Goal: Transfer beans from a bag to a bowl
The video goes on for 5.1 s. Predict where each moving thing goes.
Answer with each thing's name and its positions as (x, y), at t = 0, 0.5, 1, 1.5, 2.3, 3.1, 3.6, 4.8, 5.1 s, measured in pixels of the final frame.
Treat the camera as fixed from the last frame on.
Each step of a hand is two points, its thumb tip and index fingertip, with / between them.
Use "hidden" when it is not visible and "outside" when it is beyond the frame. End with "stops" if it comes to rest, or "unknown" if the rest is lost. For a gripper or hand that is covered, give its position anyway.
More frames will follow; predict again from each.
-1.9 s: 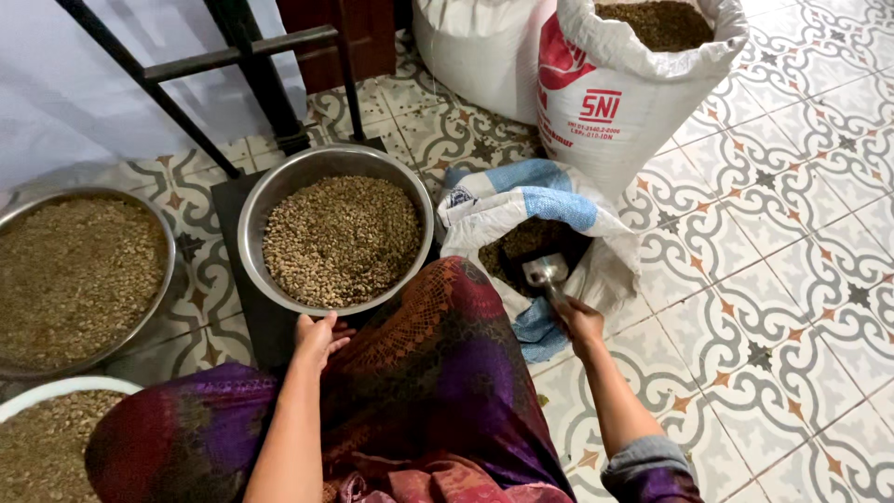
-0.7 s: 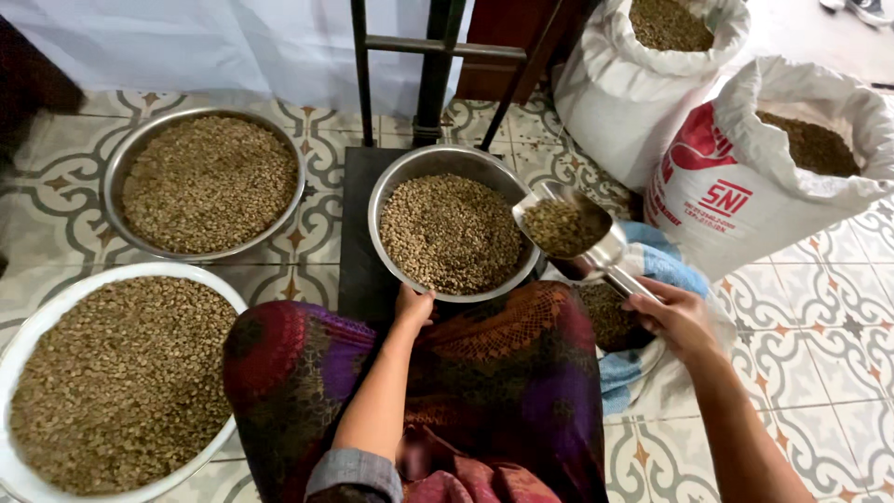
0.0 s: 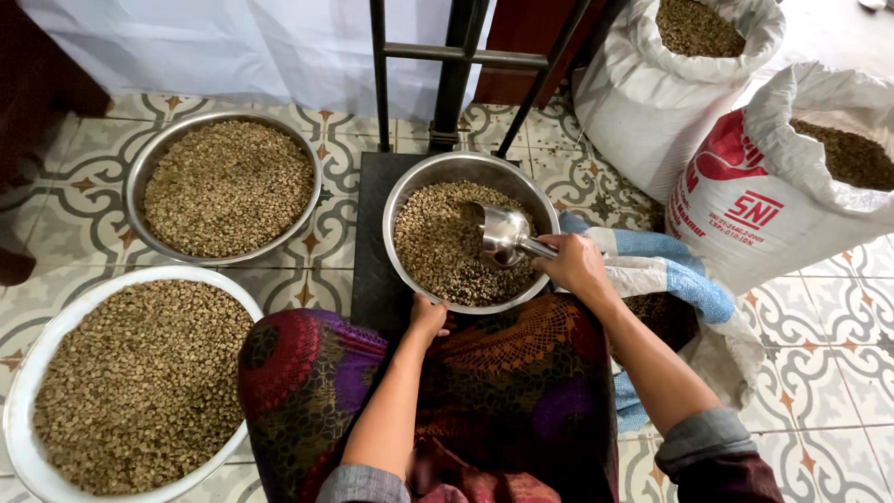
metal scoop: (503, 235) (683, 330) (660, 359) (638, 345) (674, 360) (548, 226) (536, 230) (674, 360) (658, 339)
right hand: (535, 266)/(537, 243) (762, 392)/(765, 357) (671, 393)/(683, 384) (642, 376)/(652, 378) (698, 453)/(699, 431) (591, 280)/(605, 261) (574, 273)/(576, 252) (683, 384)/(692, 377) (655, 369)/(668, 366)

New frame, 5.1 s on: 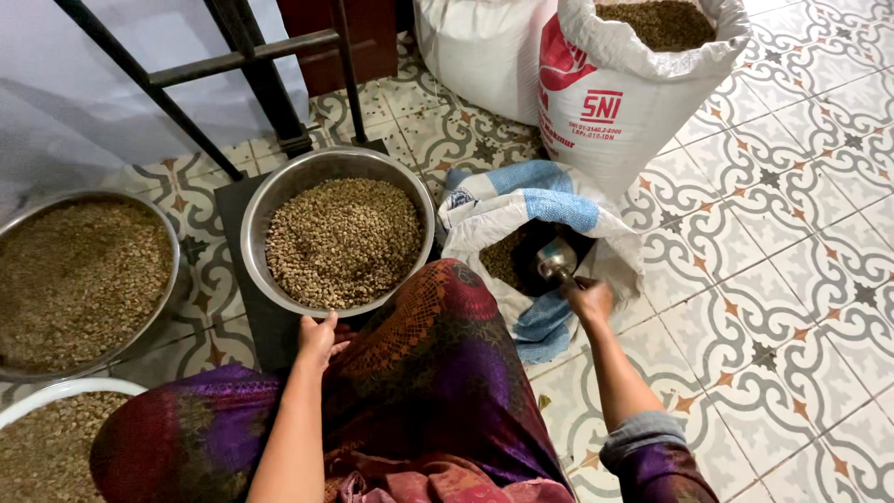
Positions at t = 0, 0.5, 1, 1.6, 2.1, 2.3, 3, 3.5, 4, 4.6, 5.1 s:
metal scoop: (555, 258) (560, 264) (549, 263) (381, 229) (387, 225) (444, 230) (568, 264) (545, 248) (565, 265) (518, 249) (379, 212)
left hand: (335, 311)/(314, 314) (339, 307)/(319, 311) (347, 303)/(340, 304) (347, 305)/(329, 304) (348, 302)/(326, 305) (349, 298)/(332, 297) (342, 305)/(318, 311) (341, 309)/(319, 312) (344, 303)/(324, 308) (355, 298)/(345, 301) (355, 296)/(344, 301)
right hand: (559, 287)/(572, 279) (584, 325)/(594, 313) (613, 336)/(608, 310) (443, 246)/(446, 219) (443, 249)/(436, 222) (509, 260)/(513, 226) (587, 288)/(600, 279) (550, 273)/(556, 274) (589, 329)/(597, 316) (582, 319)/(579, 293) (433, 238)/(435, 215)

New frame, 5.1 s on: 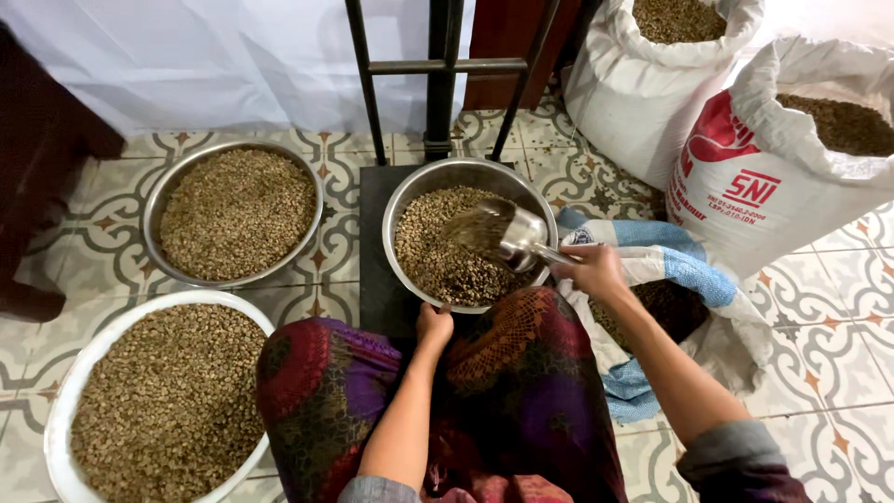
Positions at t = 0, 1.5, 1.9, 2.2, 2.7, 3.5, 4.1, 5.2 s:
metal scoop: (508, 233) (716, 240) (697, 264) (672, 280) (609, 251) (609, 288) (692, 299) (708, 331)
white woven sack with blue stripes: (664, 313) (683, 276) (692, 277) (692, 280) (689, 273) (687, 273) (686, 282) (667, 304)
left hand: (447, 302)/(432, 303) (605, 252)/(614, 199) (597, 238)/(616, 191) (593, 237)/(612, 193) (592, 233)/(612, 189) (598, 228)/(611, 189) (606, 234)/(618, 196) (586, 283)/(577, 284)
right hand: (553, 272)/(560, 251) (732, 293)/(748, 269) (710, 299)/(710, 295) (688, 314)/(693, 309) (633, 274)/(627, 273) (639, 309)/(632, 307) (687, 309)/(700, 315) (727, 375)/(733, 392)

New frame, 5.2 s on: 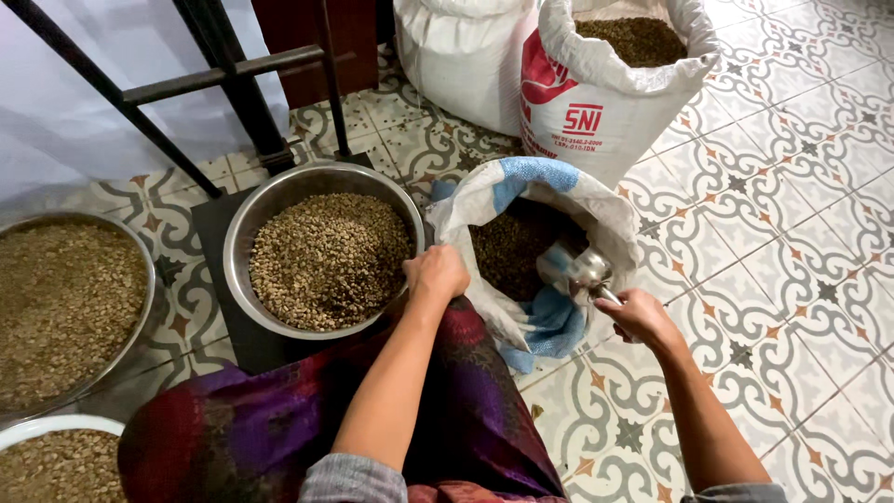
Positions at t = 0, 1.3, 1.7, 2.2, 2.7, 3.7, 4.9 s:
metal scoop: (576, 268) (555, 273) (483, 241) (364, 235) (337, 266) (361, 263) (517, 249)
left hand: (453, 264)/(449, 266) (317, 300)/(302, 283) (322, 325)/(305, 325) (319, 333)/(293, 329) (324, 334)/(293, 335) (325, 330)/(293, 332) (322, 334)/(304, 333)
right hand: (599, 305)/(609, 316) (578, 348)/(573, 332) (542, 306)/(531, 288) (421, 270)/(417, 247) (401, 275)/(384, 252) (424, 274)/(409, 249) (581, 315)/(582, 275)

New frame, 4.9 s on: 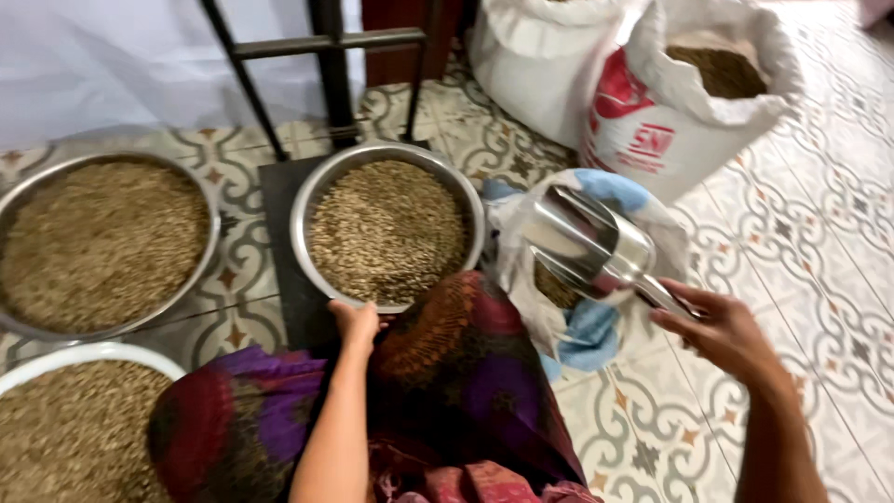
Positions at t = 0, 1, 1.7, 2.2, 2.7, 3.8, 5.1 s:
metal scoop: (594, 247) (590, 264) (599, 278) (544, 241) (435, 224) (597, 289) hidden
left hand: (369, 305)/(351, 301) (362, 303)/(330, 301) (370, 295)/(349, 296) (371, 294)/(360, 295) (378, 296)/(351, 294) (366, 302)/(341, 300) (384, 277)/(374, 278)
right hand: (654, 321)/(655, 283) (590, 285)/(590, 300) (613, 345)/(622, 331) (593, 311)/(588, 286) (479, 259)/(481, 233) (613, 309)/(619, 323) unknown

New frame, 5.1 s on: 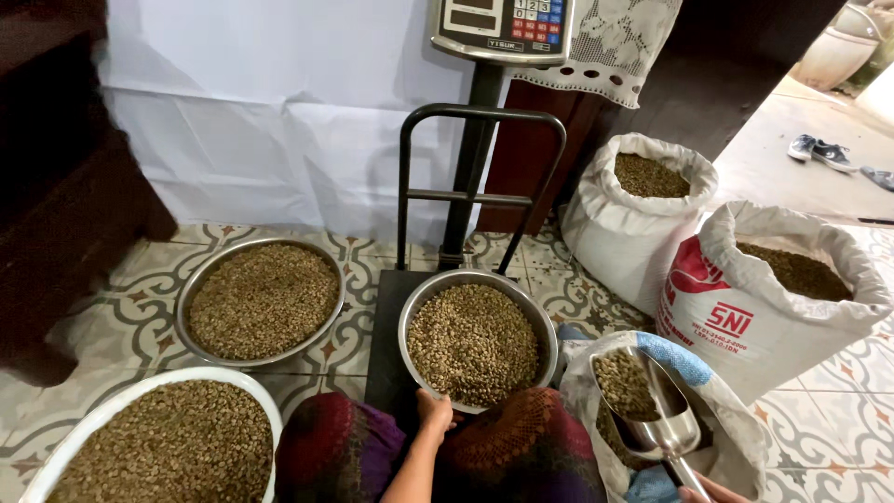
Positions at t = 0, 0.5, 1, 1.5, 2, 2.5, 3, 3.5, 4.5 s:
metal scoop: hidden (527, 352) (522, 355) (644, 428) (689, 485) (649, 447) (675, 459) (616, 399) (571, 368)
left hand: (445, 396)/(437, 394) (443, 400)/(433, 399) (446, 404)/(432, 398) (442, 408)/(431, 400) (433, 413)/(409, 407) (427, 411)/(402, 406) (435, 411)/(415, 405) (442, 409)/(432, 406) (446, 407)/(430, 403)

